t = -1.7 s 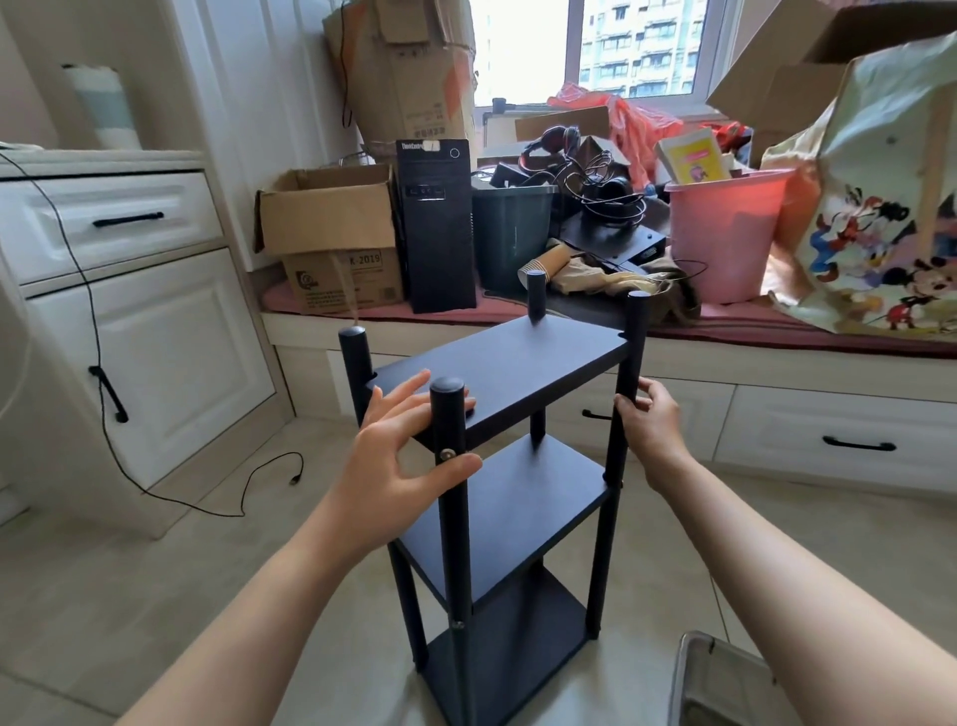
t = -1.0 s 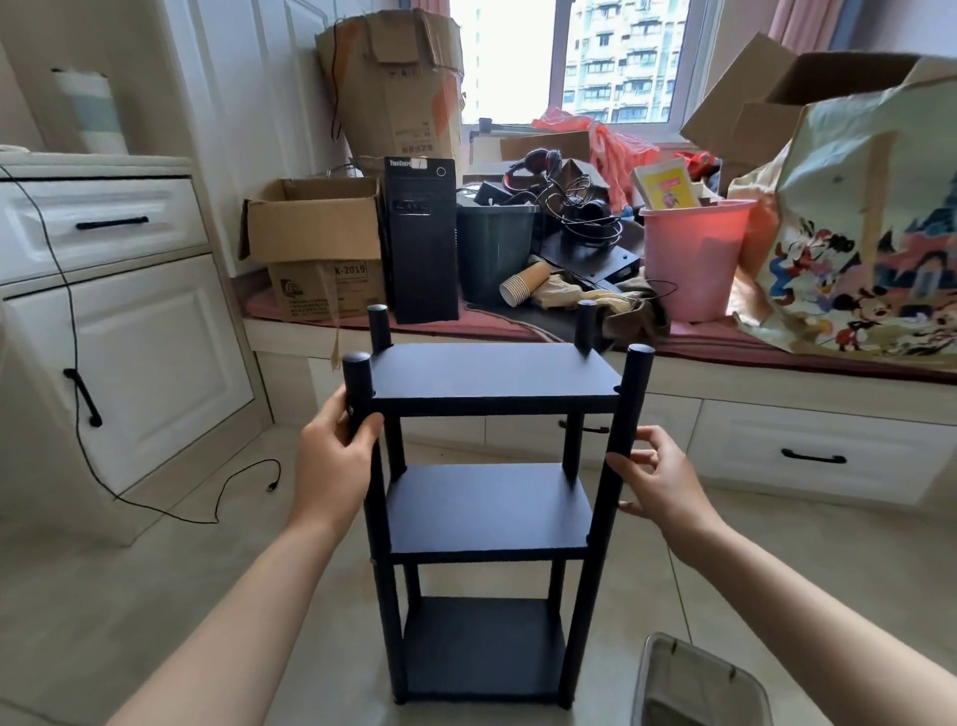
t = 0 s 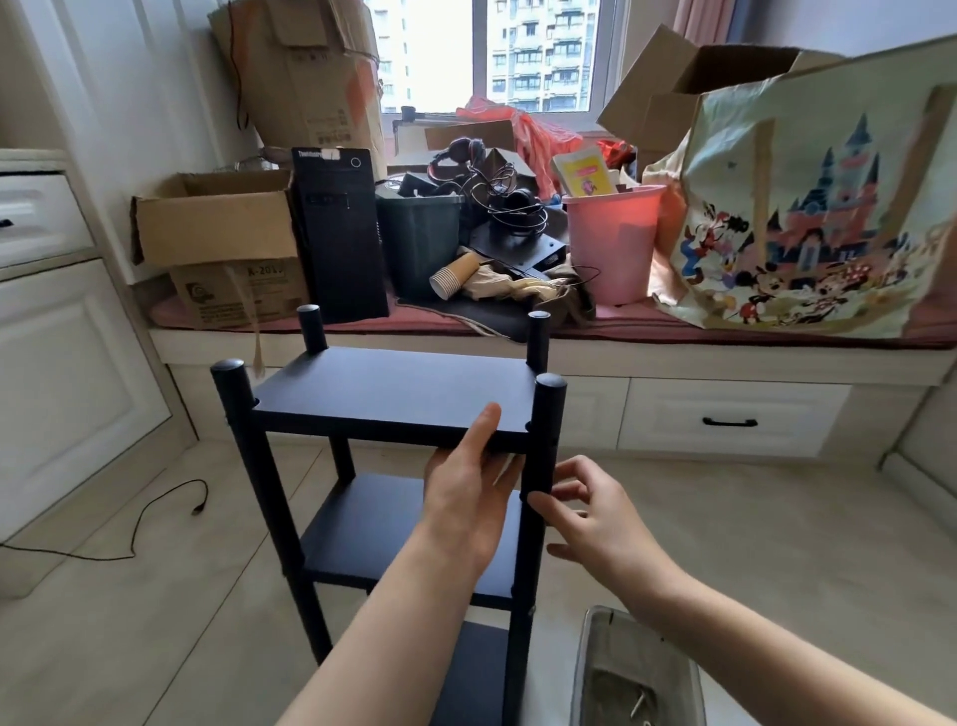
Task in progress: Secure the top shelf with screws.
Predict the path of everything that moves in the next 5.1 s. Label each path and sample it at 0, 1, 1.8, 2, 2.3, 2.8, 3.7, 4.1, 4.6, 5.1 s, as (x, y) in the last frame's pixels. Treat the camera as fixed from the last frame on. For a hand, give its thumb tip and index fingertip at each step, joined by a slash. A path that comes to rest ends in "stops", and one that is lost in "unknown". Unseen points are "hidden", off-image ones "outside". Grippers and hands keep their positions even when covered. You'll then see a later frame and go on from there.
black three-tier shelf rack: (411, 524) (411, 503) (408, 506) (405, 506) (402, 518) (405, 518) (398, 518) (398, 510) (399, 498) (417, 517)
left hand: (501, 409)/(512, 415) (524, 436)/(534, 443) (525, 429)/(534, 437) (517, 430)/(532, 437) (512, 440)/(524, 440) (503, 437)/(517, 432) (500, 442)/(521, 440) (463, 418)/(504, 430) (461, 424)/(483, 422) (411, 418)/(417, 438)
right hand: (527, 486)/(537, 485) (561, 304)/(539, 388) (546, 306)/(536, 372) (560, 346)/(542, 392) (554, 473)/(534, 457) (534, 473)/(533, 461) (516, 477)/(525, 474) (530, 468)/(536, 437) (507, 436)/(504, 413) (563, 368)/(553, 378)

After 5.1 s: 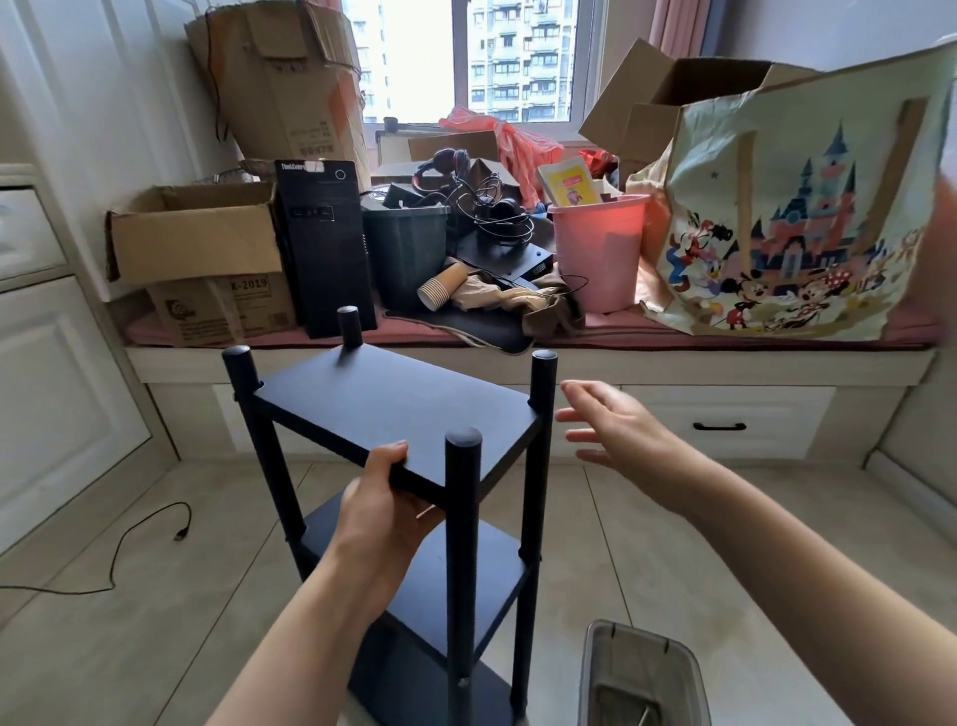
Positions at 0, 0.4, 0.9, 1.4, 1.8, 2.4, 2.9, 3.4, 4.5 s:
black three-tier shelf rack: (419, 546) (428, 555) (437, 556) (436, 553) (420, 541) (423, 542) (427, 541) (422, 540) (410, 553)
left hand: (408, 442)/(416, 463) (357, 424)/(384, 454) (463, 490)/(413, 443) (429, 486)/(380, 439) (433, 475)/(457, 419) (473, 460)/(468, 409) (476, 461)/(469, 410) (476, 461)/(469, 411) (452, 475)/(453, 444)
right hand: (562, 385)/(552, 394) (554, 375)/(505, 399) (556, 383)/(503, 411) (531, 412)/(503, 428) (501, 470)/(496, 402) (515, 476)/(484, 420) (513, 476)/(486, 416) (512, 477)/(486, 421) (527, 442)/(524, 440)

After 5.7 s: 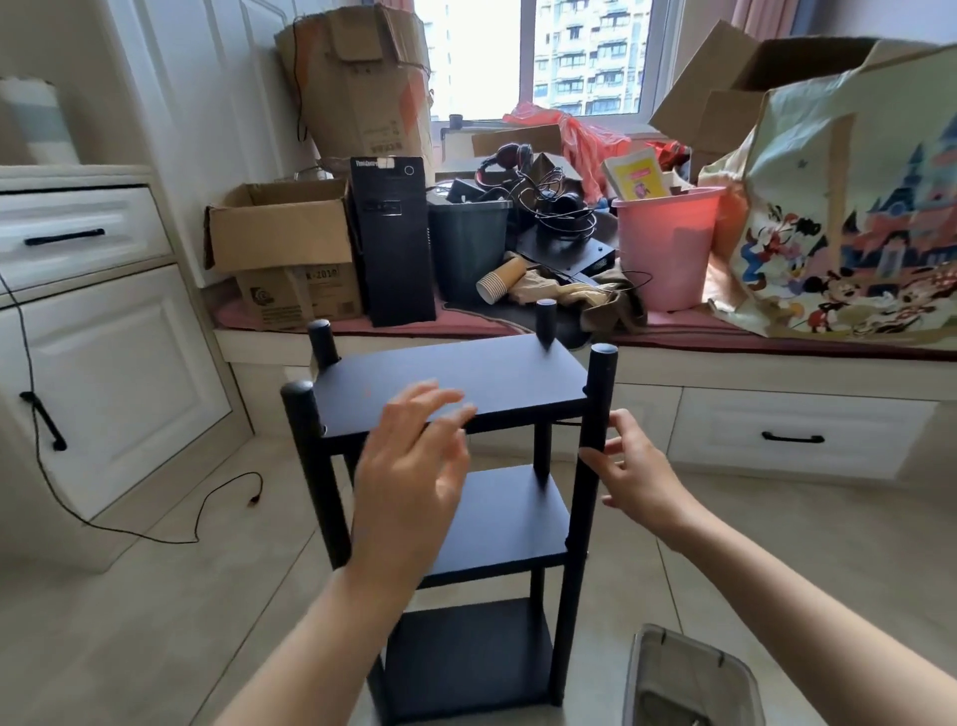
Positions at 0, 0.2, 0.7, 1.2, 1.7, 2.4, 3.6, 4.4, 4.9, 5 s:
black three-tier shelf rack: (467, 521) (468, 533) (483, 533) (478, 537) (477, 539) (497, 537) (523, 515) (475, 544) stops
silver screw: outside outside outside outside outside outside hidden (678, 460) (661, 462) (660, 462)
left hand: (454, 427)/(464, 405) (557, 458)/(565, 462) (600, 445)/(611, 442) (597, 448)/(605, 442) (595, 447)/(603, 443) (613, 458)/(610, 446) (624, 463)/(616, 449) (598, 437)/(615, 451) (587, 440)/(607, 450) (591, 439)/(607, 451)
right hand: (583, 446)/(587, 430) (594, 472)/(590, 453) (612, 476)/(604, 479) (613, 478)/(600, 477) (610, 485)/(611, 483) (693, 705)/(692, 700) (695, 696)/(683, 695) (681, 473)/(687, 471) (660, 475)/(673, 475) (660, 473)/(670, 475)

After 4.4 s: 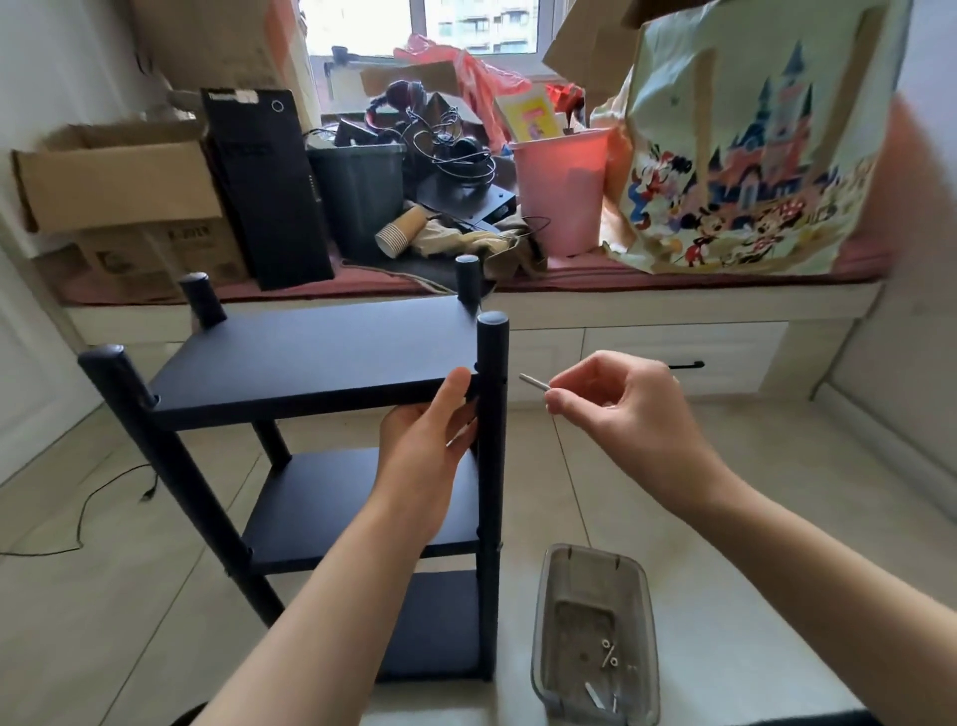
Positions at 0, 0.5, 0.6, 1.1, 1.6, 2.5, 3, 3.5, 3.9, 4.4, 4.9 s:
silver screw: (535, 383) (519, 385) (518, 386) (508, 380) (503, 380) stops
right hand: (546, 397)/(551, 395) (528, 402)/(539, 400) (528, 400)/(536, 401) (511, 387)/(523, 390) (502, 386)/(515, 385) (500, 387)/(509, 383) (499, 394)/(514, 389) (515, 384)/(515, 388) (517, 384)/(512, 391) (502, 386)/(507, 392) (504, 390)/(505, 385)

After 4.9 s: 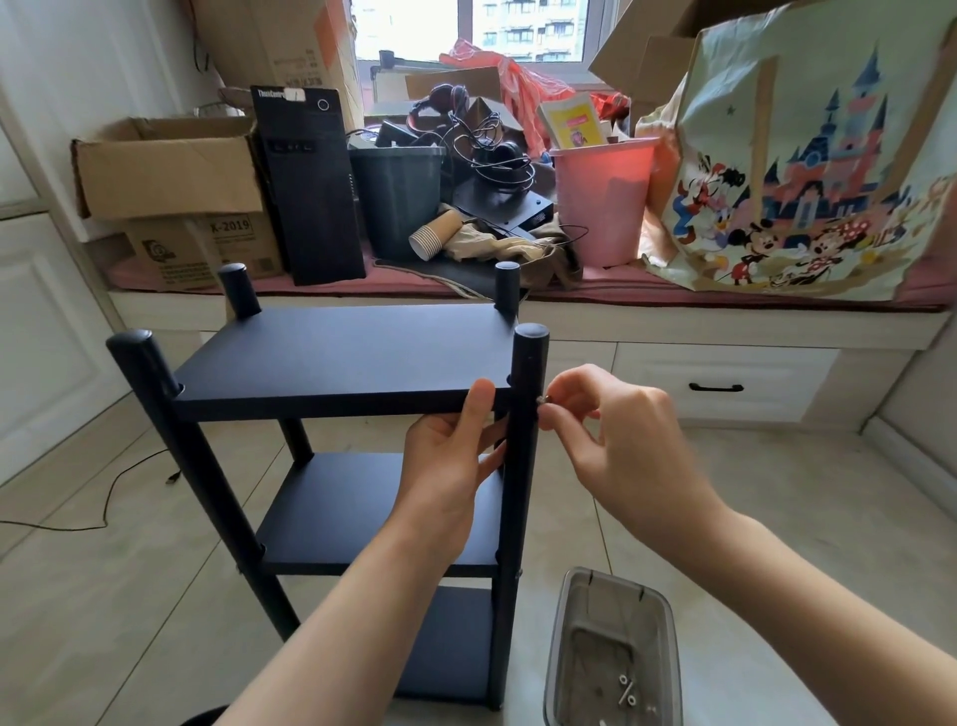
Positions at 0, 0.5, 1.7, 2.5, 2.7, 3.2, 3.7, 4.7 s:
black three-tier shelf rack: (371, 498) (372, 499) (375, 492) (368, 496) (366, 497) (365, 495) (372, 489) (385, 480)
left hand: (489, 383)/(517, 392) (502, 399)/(523, 392) (499, 384)/(522, 378) (495, 400)/(510, 382) (491, 396)/(507, 380) (499, 406)/(464, 375) (540, 392)/(506, 366) (524, 399)/(492, 367)
right hand: (539, 406)/(541, 401) (542, 405)/(543, 403) (533, 386)/(548, 392) (523, 403)/(519, 342) (524, 405)/(505, 366) (515, 396)/(498, 363) (543, 320)/(520, 349) (568, 414)/(550, 430)

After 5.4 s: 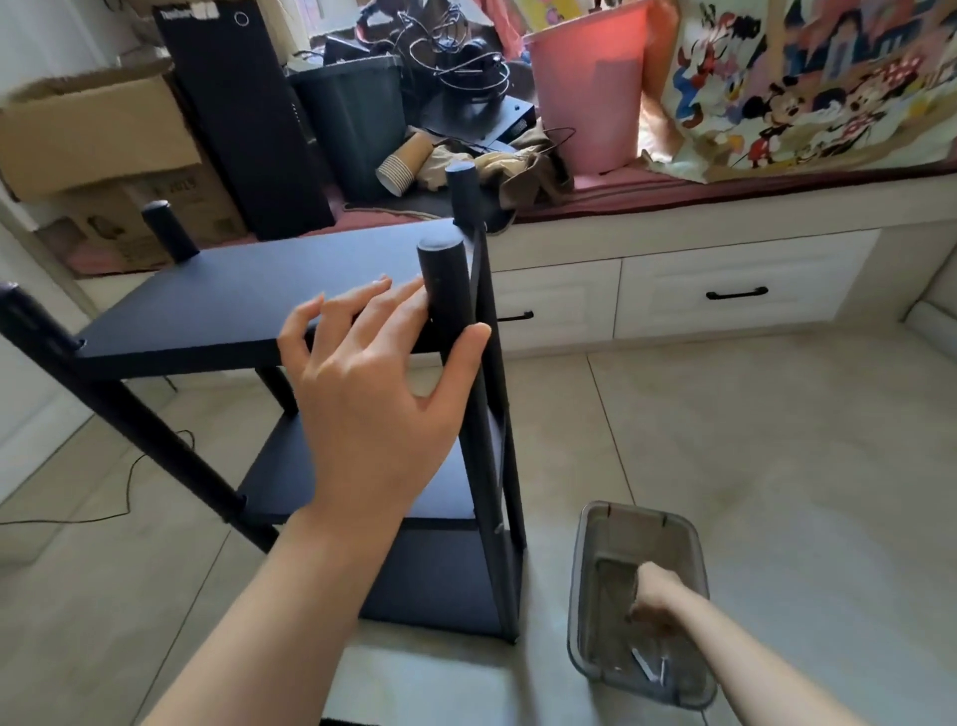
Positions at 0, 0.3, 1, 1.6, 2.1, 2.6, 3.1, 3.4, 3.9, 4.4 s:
black three-tier shelf rack: (351, 457) (380, 435) (388, 432) (340, 457) (328, 454) (319, 388) (260, 436) (299, 471) (342, 488) (353, 508)
left hand: (470, 319)/(434, 293) (469, 315)/(437, 301) (470, 315)/(441, 302) (482, 318)/(445, 297) (474, 299)/(429, 265) (339, 195)/(293, 162) (136, 263)/(101, 258) (131, 421)/(113, 419) (190, 561)/(173, 570) (222, 624)/(195, 579)
right hand: (634, 605)/(640, 598) (647, 602)/(639, 609) (642, 585)/(637, 592) (569, 442)/(575, 456) (481, 336)/(445, 380) (398, 246)/(398, 277) (245, 255)/(253, 273) (221, 360)/(233, 370) (247, 482)/(255, 484) (260, 539)/(267, 542)

